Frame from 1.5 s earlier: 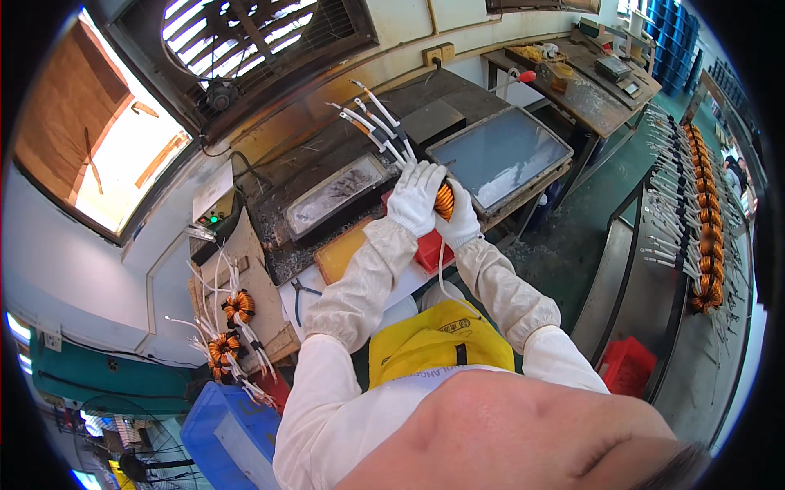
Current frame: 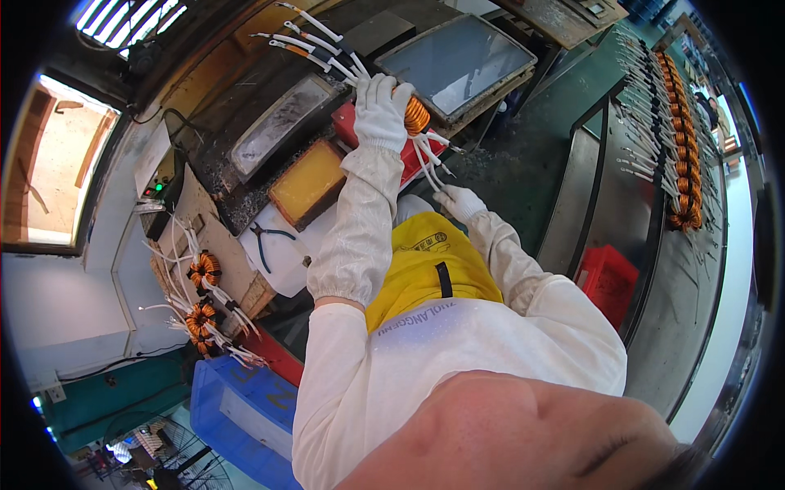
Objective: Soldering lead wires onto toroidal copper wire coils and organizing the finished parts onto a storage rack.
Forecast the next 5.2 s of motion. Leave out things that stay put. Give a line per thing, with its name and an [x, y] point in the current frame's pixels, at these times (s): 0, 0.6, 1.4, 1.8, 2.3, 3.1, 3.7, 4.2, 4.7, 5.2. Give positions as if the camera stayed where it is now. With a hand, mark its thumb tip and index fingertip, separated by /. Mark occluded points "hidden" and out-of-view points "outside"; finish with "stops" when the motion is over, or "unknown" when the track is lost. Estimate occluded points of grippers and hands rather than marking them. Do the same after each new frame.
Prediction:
left hand: [402, 102]/[408, 91] [407, 102]/[411, 92] [408, 105]/[413, 95] [406, 107]/[412, 92] [408, 110]/[414, 85] [408, 112]/[414, 91] [408, 113]/[414, 91] [409, 113]/[415, 91] [398, 122]/[397, 97] [365, 114]/[363, 108]
right hand: [439, 196]/[440, 198] [438, 190]/[443, 191] [488, 178]/[491, 177] [405, 131]/[421, 93] [397, 134]/[420, 99] [396, 135]/[420, 101] [397, 136]/[422, 101] stops

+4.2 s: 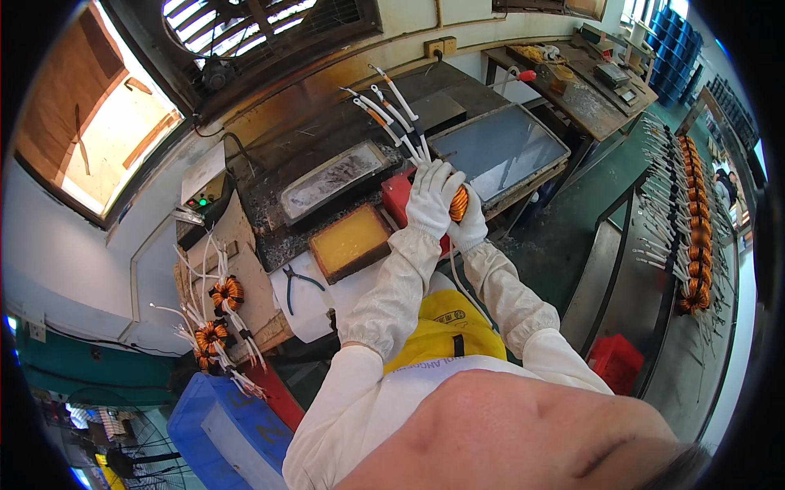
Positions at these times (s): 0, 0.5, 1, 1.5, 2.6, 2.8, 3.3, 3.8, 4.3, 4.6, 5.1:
toroidal copper coil with white leads: [453, 202] [451, 199] [449, 197] [474, 189] [683, 323] [684, 349] [682, 338] [690, 325] [695, 313] [692, 306] hidden
left hand: [453, 195]/[461, 176] [441, 202]/[445, 178] [412, 189]/[410, 183] [429, 184]/[446, 179] [476, 320]/[483, 307] [482, 322]/[488, 310] [479, 326]/[486, 316] [464, 325]/[470, 318] [460, 325]/[465, 318] [447, 323]/[453, 315] [401, 319]/[400, 309]
right hand: [438, 214]/[465, 186] [439, 212]/[464, 187] [440, 217]/[464, 191] [469, 206]/[493, 179] [685, 340]/[701, 315] [683, 363]/[703, 345] [683, 351]/[701, 332] [670, 327]/[704, 320] [666, 313]/[694, 317] [637, 316]/[647, 312] [479, 281]/[472, 276]

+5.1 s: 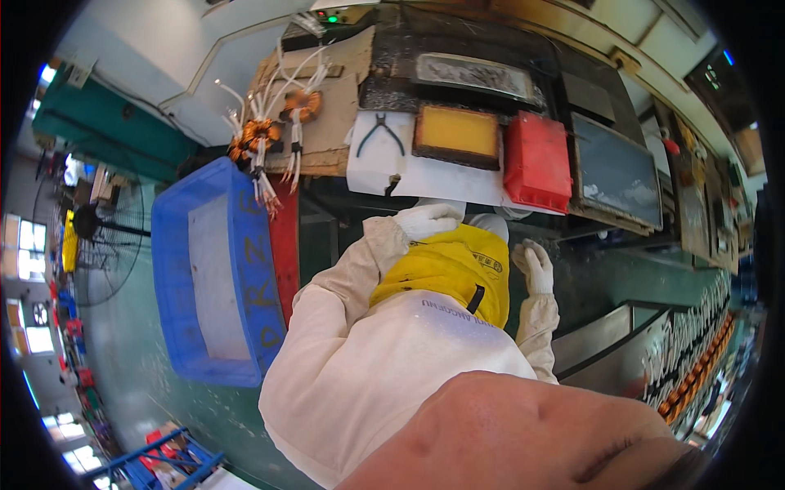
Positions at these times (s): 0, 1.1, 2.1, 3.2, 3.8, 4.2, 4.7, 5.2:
toroidal copper coil with white leads: [260, 135] [260, 135] [260, 135] [276, 143] [282, 155] [287, 152] stops
left hand: [456, 228]/[457, 220] [320, 171]/[298, 157] [337, 168]/[332, 173] [279, 174]/[272, 170] [300, 187]/[304, 190] [296, 195]/[310, 195] [316, 199]/[319, 200] [286, 195]/[300, 194]
right hand: [530, 254]/[526, 246] [501, 238]/[491, 233] stops

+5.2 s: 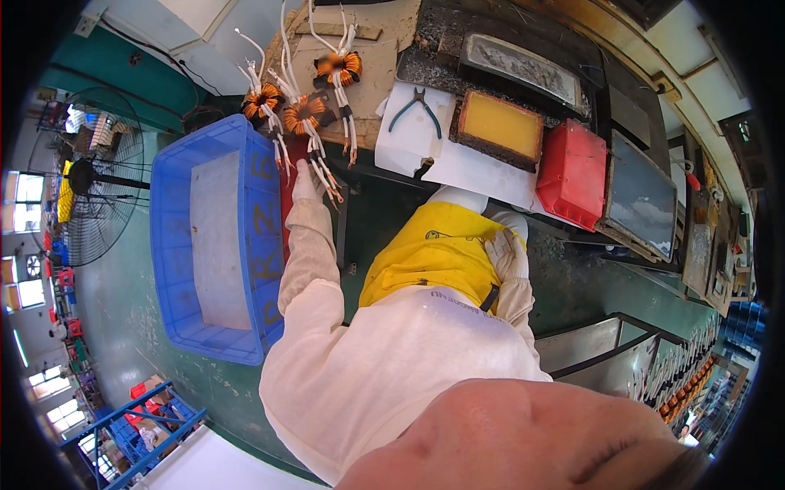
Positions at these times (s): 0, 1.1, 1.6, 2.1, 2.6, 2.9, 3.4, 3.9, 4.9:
toroidal copper coil with white leads: [307, 115] [304, 115] [305, 116] [301, 118] [305, 121] [329, 138] [395, 144] [500, 223] [580, 183]
left hand: [301, 161]/[315, 161] [322, 161]/[327, 168] [324, 143]/[304, 145] [317, 139]/[316, 141] [320, 146]/[321, 150] [343, 174]/[344, 170] [382, 201]/[385, 185] [447, 225]/[455, 218] [547, 166]/[553, 162]
right hand: [516, 236]/[506, 229] [515, 237]/[505, 229] [515, 237]/[503, 230] [515, 236]/[505, 229] [511, 235]/[501, 230] [508, 233]/[497, 232] [537, 201]/[524, 175] [569, 215]/[563, 198] [623, 216]/[620, 205]

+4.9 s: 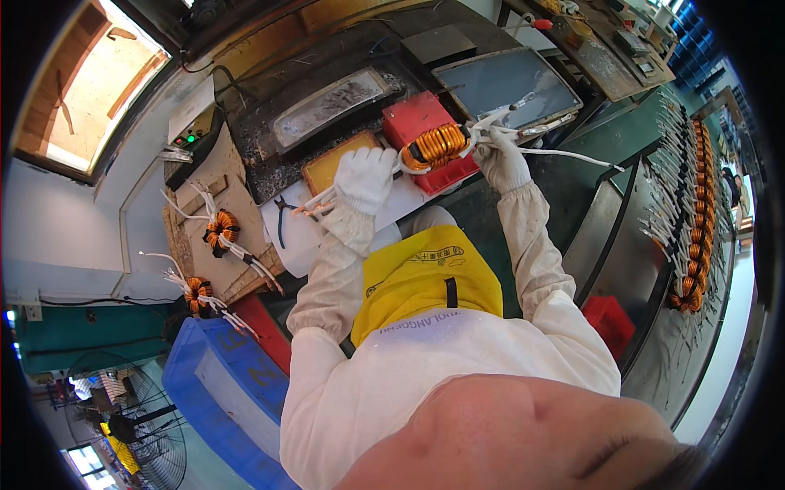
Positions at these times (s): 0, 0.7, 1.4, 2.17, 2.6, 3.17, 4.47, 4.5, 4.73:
toroidal copper coil with white leads: [434, 147] [435, 134] [426, 132] stops
left hand: [392, 167]/[392, 161] [391, 149]/[396, 139] [398, 137]/[396, 132] [399, 140]/[396, 135] [397, 141]/[396, 136] [394, 146]/[392, 134] stops
right hand: [493, 129]/[483, 123] [466, 158]/[460, 160] [430, 102]/[433, 103] stops

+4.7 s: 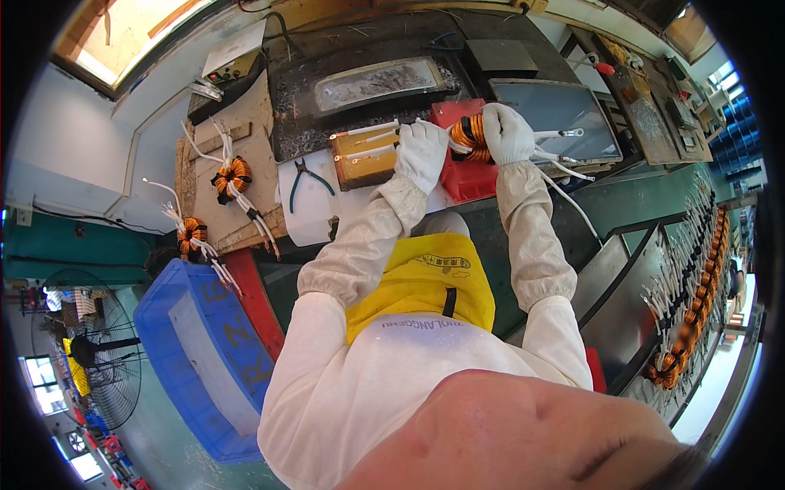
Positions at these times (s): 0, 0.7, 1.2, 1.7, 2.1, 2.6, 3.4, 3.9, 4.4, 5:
left hand: [438, 139]/[433, 133] [443, 139]/[435, 140] [442, 135]/[439, 127] [440, 138]/[436, 131] [442, 140]/[435, 125] [445, 130]/[440, 121] [452, 133]/[446, 122] [450, 133]/[446, 128] [449, 136]/[443, 127] [442, 136]/[438, 132]

